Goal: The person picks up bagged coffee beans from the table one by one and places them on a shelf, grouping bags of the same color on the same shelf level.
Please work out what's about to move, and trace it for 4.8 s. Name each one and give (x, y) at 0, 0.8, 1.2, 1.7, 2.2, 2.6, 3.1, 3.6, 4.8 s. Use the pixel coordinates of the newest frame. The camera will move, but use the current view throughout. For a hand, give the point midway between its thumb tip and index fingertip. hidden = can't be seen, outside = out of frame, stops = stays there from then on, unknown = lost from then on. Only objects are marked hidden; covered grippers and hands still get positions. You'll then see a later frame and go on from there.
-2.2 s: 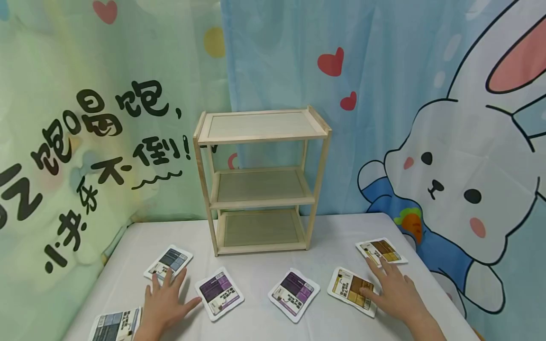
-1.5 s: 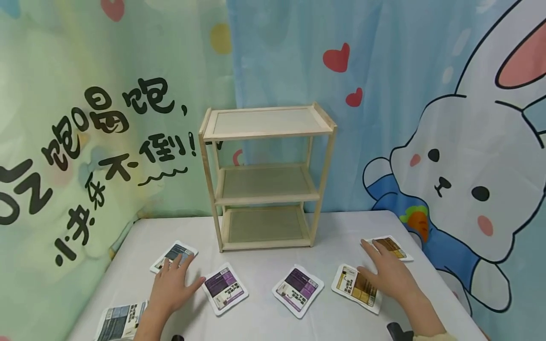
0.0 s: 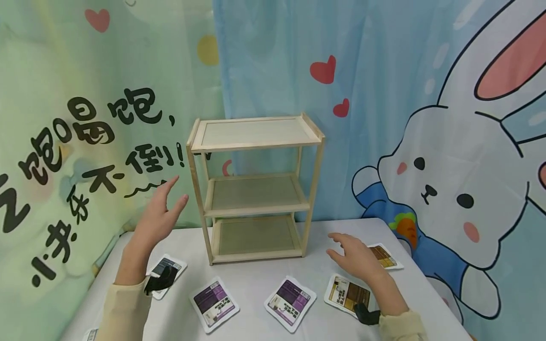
yellow and brown coffee bag: (381, 258) (381, 258) (381, 258) (381, 258) (376, 256) (376, 256) (364, 253) (355, 244) (319, 229)
left hand: (207, 184) (219, 136) stops
right hand: (342, 238) (343, 237) (361, 240) (378, 248) (395, 254) (397, 260) (384, 245) (367, 235) (335, 222)

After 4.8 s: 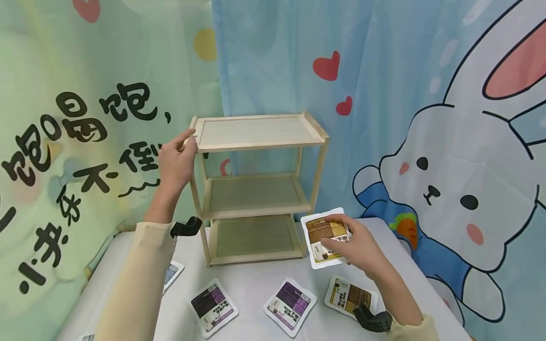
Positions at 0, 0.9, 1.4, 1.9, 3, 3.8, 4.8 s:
yellow and brown coffee bag: (327, 238) (284, 192) (260, 143) (243, 121) (217, 126) (224, 129) (225, 128)
right hand: (337, 224) (299, 179) (276, 133) (261, 111) (239, 115) (251, 118) (284, 140)

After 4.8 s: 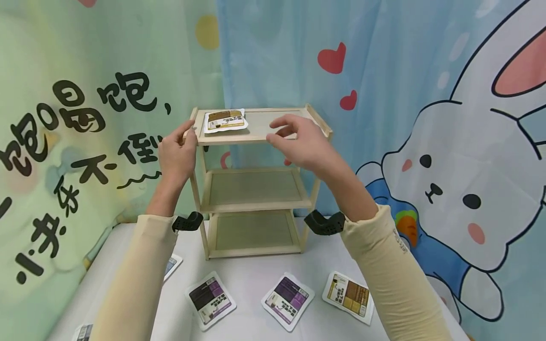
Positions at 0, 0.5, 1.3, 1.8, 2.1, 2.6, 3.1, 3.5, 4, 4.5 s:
yellow and brown coffee bag: (348, 296) (348, 296) (348, 296) (348, 296) (358, 303) (354, 296) (349, 292) (343, 283) (367, 267) (360, 259)
right hand: (286, 135) (311, 182) (358, 247) (379, 275) (377, 286) (373, 282) (366, 281) (361, 271) (376, 246) (355, 243)

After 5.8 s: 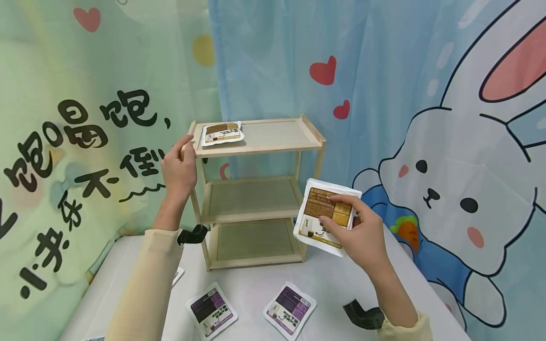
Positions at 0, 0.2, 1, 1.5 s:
yellow and brown coffee bag: (328, 217) (323, 198) (293, 122) (282, 114)
right hand: (339, 206) (336, 188) (305, 118) (294, 110)

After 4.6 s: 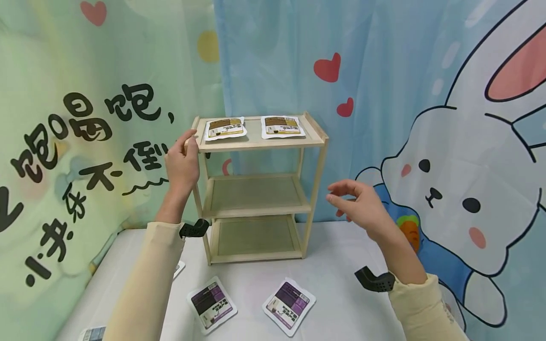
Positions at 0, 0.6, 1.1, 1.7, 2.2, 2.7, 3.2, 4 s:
purple coffee bag: (288, 307) (288, 307) (288, 307) (288, 307) (287, 305) (285, 299) (288, 275) (253, 208)
right hand: (341, 192) (328, 249) (323, 278) (317, 282) (314, 285) (308, 277) (305, 258) (272, 198)

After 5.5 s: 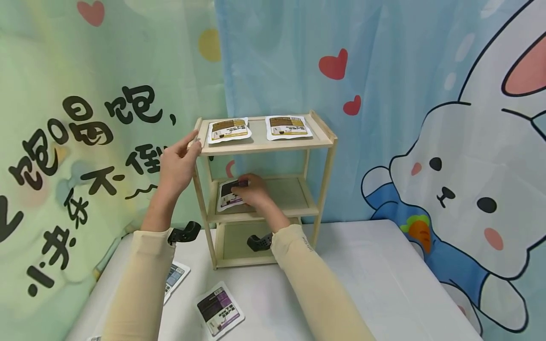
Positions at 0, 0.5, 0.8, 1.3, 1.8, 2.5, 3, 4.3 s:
purple coffee bag: (219, 311) (219, 311) (219, 311) (219, 311) (219, 311) (219, 311) (219, 311) (236, 304)
right hand: (255, 183) (257, 185) (262, 182) (276, 185) (280, 224) (262, 276) (258, 292) (256, 292)

